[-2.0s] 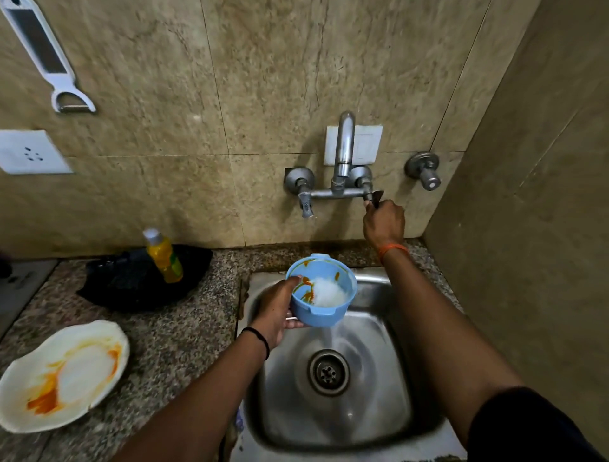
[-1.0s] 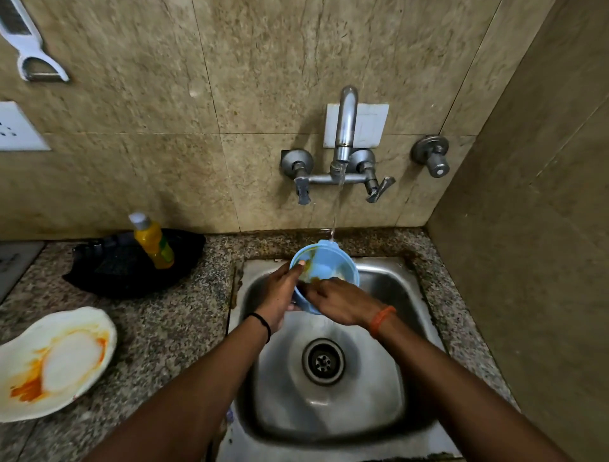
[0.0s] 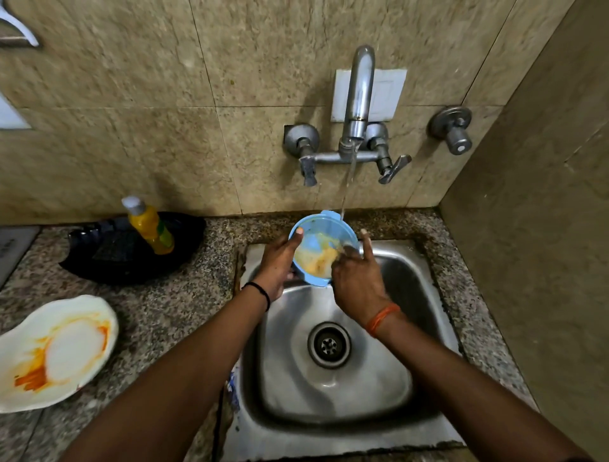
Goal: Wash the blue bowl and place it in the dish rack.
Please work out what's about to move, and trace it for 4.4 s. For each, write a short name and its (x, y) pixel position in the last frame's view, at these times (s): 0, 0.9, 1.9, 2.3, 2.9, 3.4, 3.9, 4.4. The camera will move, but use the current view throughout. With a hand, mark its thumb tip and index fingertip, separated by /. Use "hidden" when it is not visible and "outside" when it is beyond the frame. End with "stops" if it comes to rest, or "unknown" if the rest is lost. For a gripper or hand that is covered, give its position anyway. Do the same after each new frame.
blue plastic bowl: (322, 248) (319, 242) (329, 249) (328, 247) (333, 250) (312, 231) (321, 229) (329, 229)
left hand: (302, 230)/(306, 237) (306, 241)/(304, 234) (311, 238)/(317, 243) (306, 223)/(313, 231) (313, 222)/(320, 230) (285, 211)/(303, 226) (305, 212)/(314, 222) (347, 248)/(311, 195)
right hand: (336, 275)/(335, 263) (310, 269)/(313, 262) (311, 242)/(319, 245) (305, 253)/(309, 259) (311, 253)/(308, 261) (313, 252)/(329, 239) (310, 248)/(325, 246) (355, 220)/(335, 231)

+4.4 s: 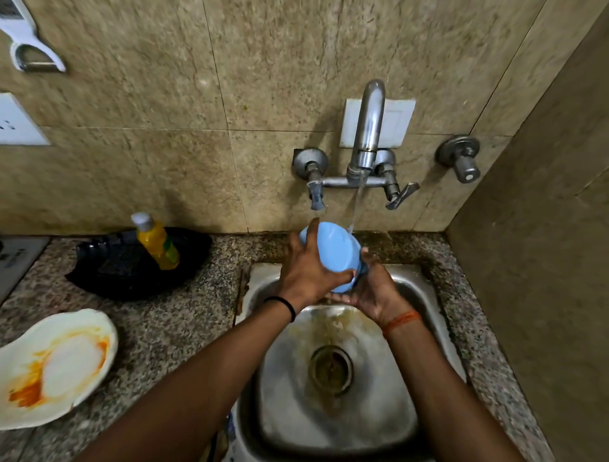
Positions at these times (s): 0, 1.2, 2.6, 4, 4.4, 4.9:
blue plastic bowl: (335, 252) (342, 282) (346, 264) (343, 252) (356, 259) (346, 266)
left hand: (353, 273)/(318, 218) (364, 311)/(336, 243) (332, 259)/(337, 266) (318, 236)/(331, 253) (331, 234)/(338, 246) (328, 238)/(334, 249)
right hand: (361, 245)/(340, 255) (343, 276)/(344, 250) (332, 298)/(316, 275) (321, 291)/(314, 280) (321, 274)/(321, 252) (332, 287)/(318, 262)

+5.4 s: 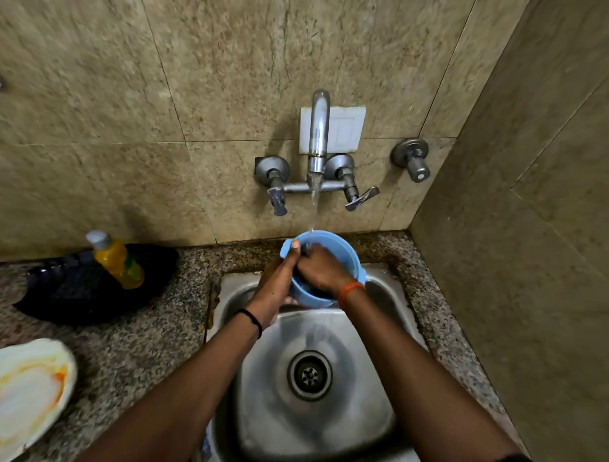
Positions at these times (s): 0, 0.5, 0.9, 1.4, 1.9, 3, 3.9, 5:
blue plastic bowl: (323, 268) (322, 273) (321, 274) (304, 259) (303, 262) (295, 266) (312, 254) (318, 267)
left hand: (298, 240)/(310, 255) (298, 242)/(307, 256) (299, 243)/(308, 254) (276, 237)/(295, 258) (322, 282)/(286, 231) (282, 240)/(304, 265) (297, 240)/(302, 258) (291, 252)/(302, 257)
right hand: (292, 252)/(293, 272) (295, 278)/(299, 293) (304, 279)/(307, 290) (291, 282)/(304, 285) (306, 235)/(302, 248) (300, 249)/(293, 254) (293, 269)/(285, 249) (291, 274)/(290, 282)

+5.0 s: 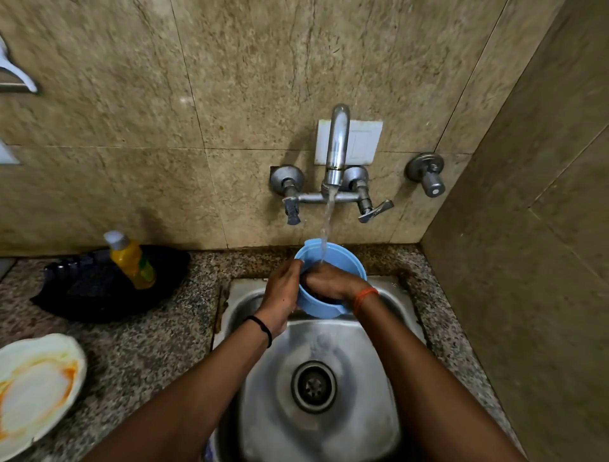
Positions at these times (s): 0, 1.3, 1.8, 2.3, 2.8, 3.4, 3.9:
blue plastic bowl: (329, 278) (332, 299) (317, 316) (333, 297) (315, 290) (165, 330) outside
left hand: (303, 262)/(314, 267) (340, 271)/(341, 263) (312, 285)/(313, 282) (329, 269)/(329, 262) (290, 270)/(301, 257) (132, 334)/(158, 278) outside
right hand: (301, 283)/(301, 292) (365, 211)/(356, 210) (309, 234)/(302, 244) (359, 209)/(354, 215) (335, 232)/(342, 244) (163, 337)/(175, 314) outside

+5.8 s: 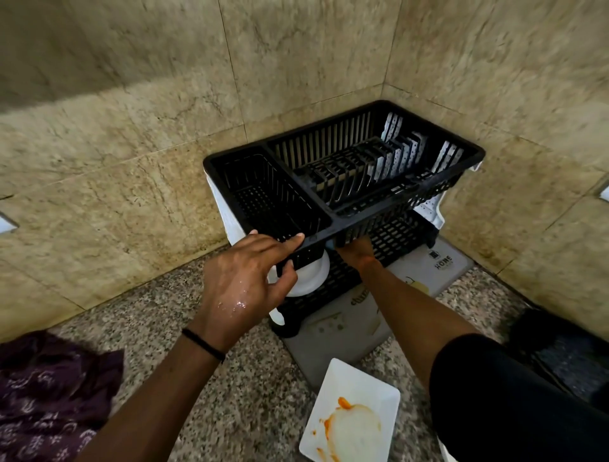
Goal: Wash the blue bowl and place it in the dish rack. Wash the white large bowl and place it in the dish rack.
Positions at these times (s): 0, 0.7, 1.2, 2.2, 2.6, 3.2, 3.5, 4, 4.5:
large white scalloped bowl: (502, 455) (502, 455) (502, 453) outside outside outside outside outside outside
left hand: (290, 257)/(301, 234) (414, 381)/(417, 368) outside/(443, 441) outside outside outside outside outside outside
right hand: (335, 244)/(348, 229) (445, 375)/(429, 370) outside outside outside unknown

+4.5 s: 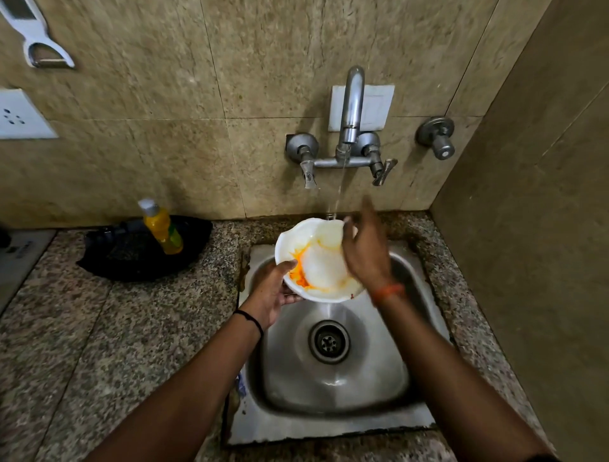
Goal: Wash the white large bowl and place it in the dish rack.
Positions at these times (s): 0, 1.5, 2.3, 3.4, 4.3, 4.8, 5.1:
large white scalloped bowl: (320, 261) (330, 251) (326, 245) (330, 249) (320, 253) (329, 240) (332, 245)
left hand: (298, 263)/(301, 261) (303, 248)/(309, 250) (298, 238)/(301, 238) (306, 243)/(308, 243) (296, 249)/(295, 246) (307, 246)/(304, 238) (307, 247)/(308, 244)
right hand: (348, 219)/(365, 196) (316, 270)/(305, 262) (369, 199)/(378, 198) (333, 261)/(339, 236) (323, 302)/(327, 259) (317, 263)/(322, 242) (305, 254)/(318, 220)

